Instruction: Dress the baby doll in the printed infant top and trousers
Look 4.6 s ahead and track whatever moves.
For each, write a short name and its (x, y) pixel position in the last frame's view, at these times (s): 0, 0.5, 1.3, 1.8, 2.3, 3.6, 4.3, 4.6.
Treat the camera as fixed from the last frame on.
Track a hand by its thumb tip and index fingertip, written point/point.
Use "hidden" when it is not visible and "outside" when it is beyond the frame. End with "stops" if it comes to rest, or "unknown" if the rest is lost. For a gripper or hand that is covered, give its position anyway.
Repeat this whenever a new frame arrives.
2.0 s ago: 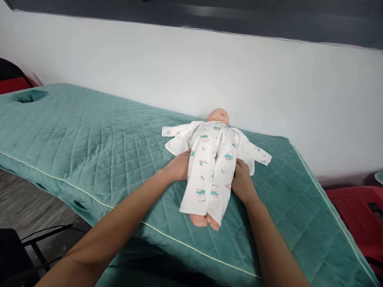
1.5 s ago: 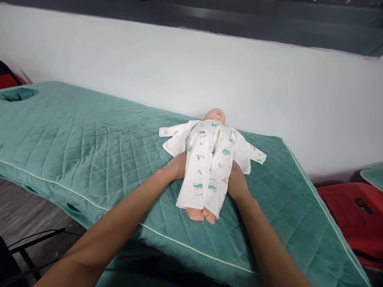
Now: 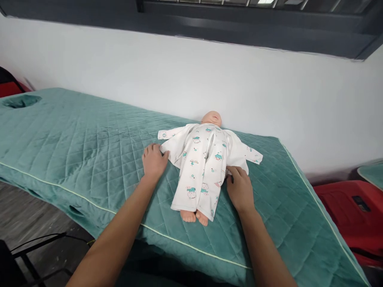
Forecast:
white printed infant top: (208, 141) (206, 141) (207, 142) (206, 144) (207, 148) stops
left hand: (167, 151)/(161, 146) (158, 141)/(157, 144) (174, 134)/(175, 136) (201, 146)/(206, 146) (205, 124)/(205, 126) (211, 121)/(213, 120) (210, 125)/(214, 121) (208, 127)/(214, 125)
right hand: (231, 175)/(224, 167) (227, 167)/(224, 165) (243, 158)/(246, 165) (223, 147)/(221, 152) (212, 124)/(218, 129) (214, 124)/(212, 122) (211, 127)/(213, 126) (211, 128)/(213, 127)

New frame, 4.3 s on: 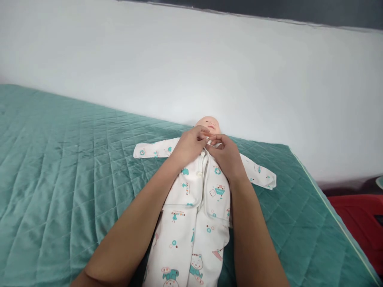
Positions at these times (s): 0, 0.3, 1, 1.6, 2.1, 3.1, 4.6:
left hand: (205, 140)/(211, 134) (202, 144)/(210, 140) (206, 141)/(208, 143) (206, 136)/(206, 139) (207, 137)/(207, 139) (202, 142)/(210, 138) (201, 156)/(202, 157)
right hand: (207, 144)/(210, 141) (207, 145)/(210, 142) (214, 138)/(213, 147) (212, 140)/(213, 144) (209, 140)/(210, 140) (208, 144)/(210, 140) (204, 161)/(210, 162)

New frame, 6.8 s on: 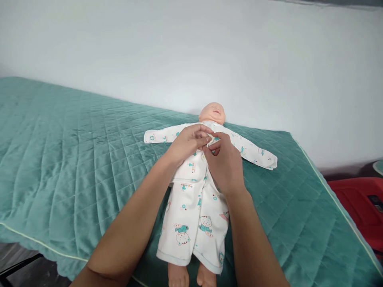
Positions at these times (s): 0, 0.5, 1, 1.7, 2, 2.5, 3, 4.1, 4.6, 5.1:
left hand: (211, 139)/(214, 135) (207, 139)/(208, 137) (206, 149)/(205, 151) (214, 155)/(211, 156) (215, 152)/(209, 154) (215, 155)/(206, 158) (201, 159)/(206, 157) (204, 150)/(202, 152) (204, 138)/(214, 136) (206, 138)/(215, 137)
right hand: (207, 148)/(210, 136) (205, 147)/(210, 136) (208, 154)/(217, 153) (211, 147)/(217, 163) (211, 147)/(216, 165) (215, 142)/(214, 156) (215, 142)/(215, 156) (236, 135)/(229, 145) (219, 145)/(216, 139) (215, 144)/(210, 144)

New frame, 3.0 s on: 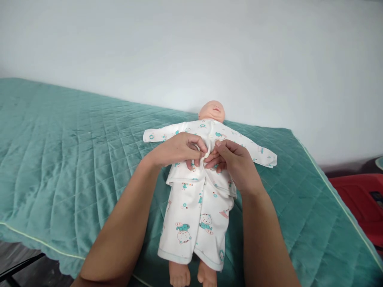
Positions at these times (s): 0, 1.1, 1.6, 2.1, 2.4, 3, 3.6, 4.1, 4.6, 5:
left hand: (201, 158)/(205, 156) (204, 148)/(201, 151) (204, 136)/(214, 134) (205, 136)/(214, 135) (208, 135)/(215, 133) (209, 129)/(217, 121) (172, 138)/(173, 125) (150, 140)/(156, 126) (142, 137)/(146, 126) (143, 139)/(148, 130)
right hand: (214, 140)/(214, 155) (235, 133)/(229, 142) (218, 143)/(215, 137) (215, 142)/(210, 142) (218, 141)/(213, 139) (212, 131)/(212, 123) (233, 142)/(232, 133) (254, 159)/(266, 151) (261, 160)/(266, 152) (261, 161)/(273, 152)

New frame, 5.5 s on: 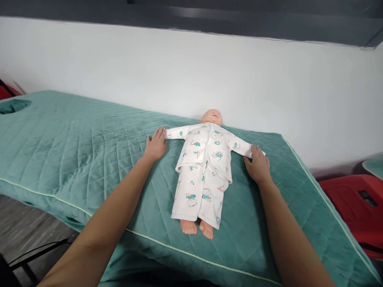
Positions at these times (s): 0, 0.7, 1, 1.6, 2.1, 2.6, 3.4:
left hand: (164, 141)/(165, 129) (168, 191)/(173, 179) (176, 228)/(181, 210) (184, 230)/(188, 221) (183, 226)/(185, 209) (184, 225)/(185, 222) (184, 227)/(184, 209)
right hand: (245, 155)/(251, 145) (232, 185)/(237, 169) (207, 240)/(210, 219) (203, 227)/(209, 212) (206, 226)/(214, 228) (213, 229)/(212, 233) (203, 227)/(204, 214)

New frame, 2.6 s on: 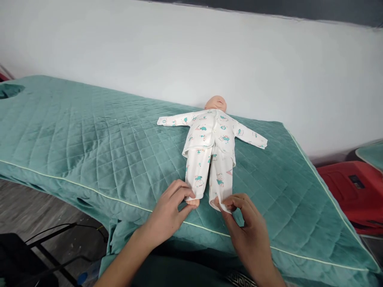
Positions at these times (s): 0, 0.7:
left hand: (195, 201)/(196, 199) (194, 204)/(194, 188)
right hand: (222, 204)/(222, 207) (212, 202)/(214, 191)

